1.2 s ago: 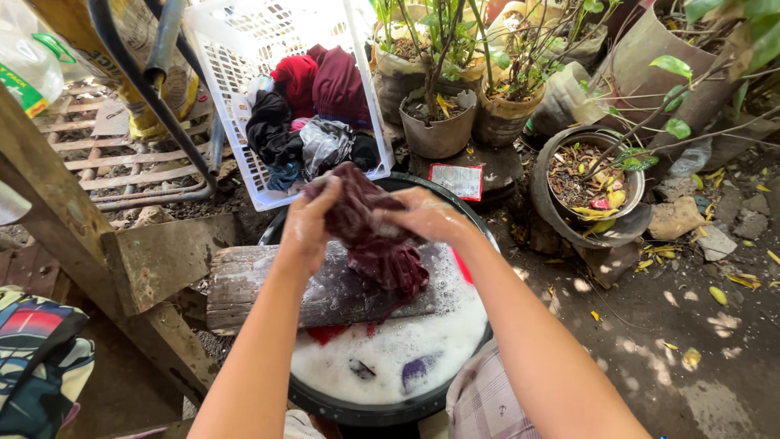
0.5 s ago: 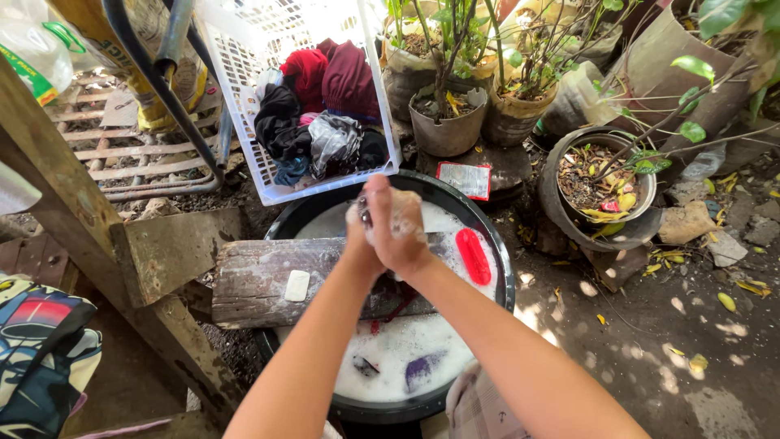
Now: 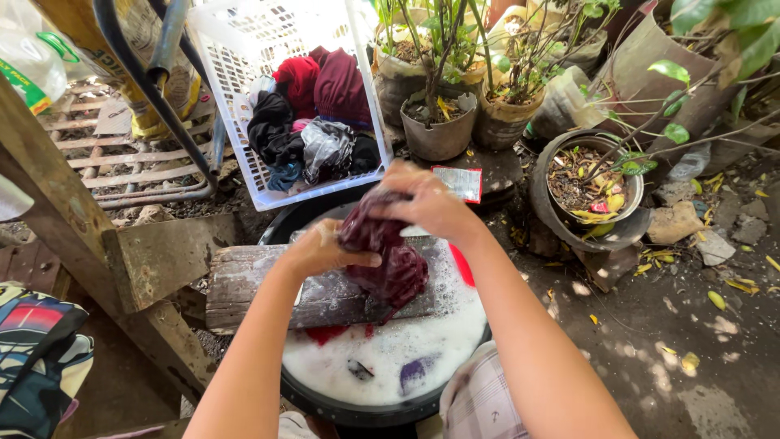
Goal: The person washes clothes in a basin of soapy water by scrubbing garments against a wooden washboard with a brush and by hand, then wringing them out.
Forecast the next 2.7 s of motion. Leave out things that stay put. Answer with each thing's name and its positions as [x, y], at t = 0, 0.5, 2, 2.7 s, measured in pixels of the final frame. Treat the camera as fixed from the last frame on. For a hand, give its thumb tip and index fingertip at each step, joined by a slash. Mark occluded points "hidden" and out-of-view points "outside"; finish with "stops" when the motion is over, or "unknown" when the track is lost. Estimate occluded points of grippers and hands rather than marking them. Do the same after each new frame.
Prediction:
wet maroon garment: [385, 254] [400, 278] [345, 356] [346, 334]
left hand: [378, 247]/[371, 234] [389, 189]/[403, 193] [380, 365]/[381, 350] [371, 366]/[372, 356]
right hand: [375, 213]/[371, 201] [396, 159]/[390, 200] [410, 364]/[405, 350] [394, 361]/[395, 362]

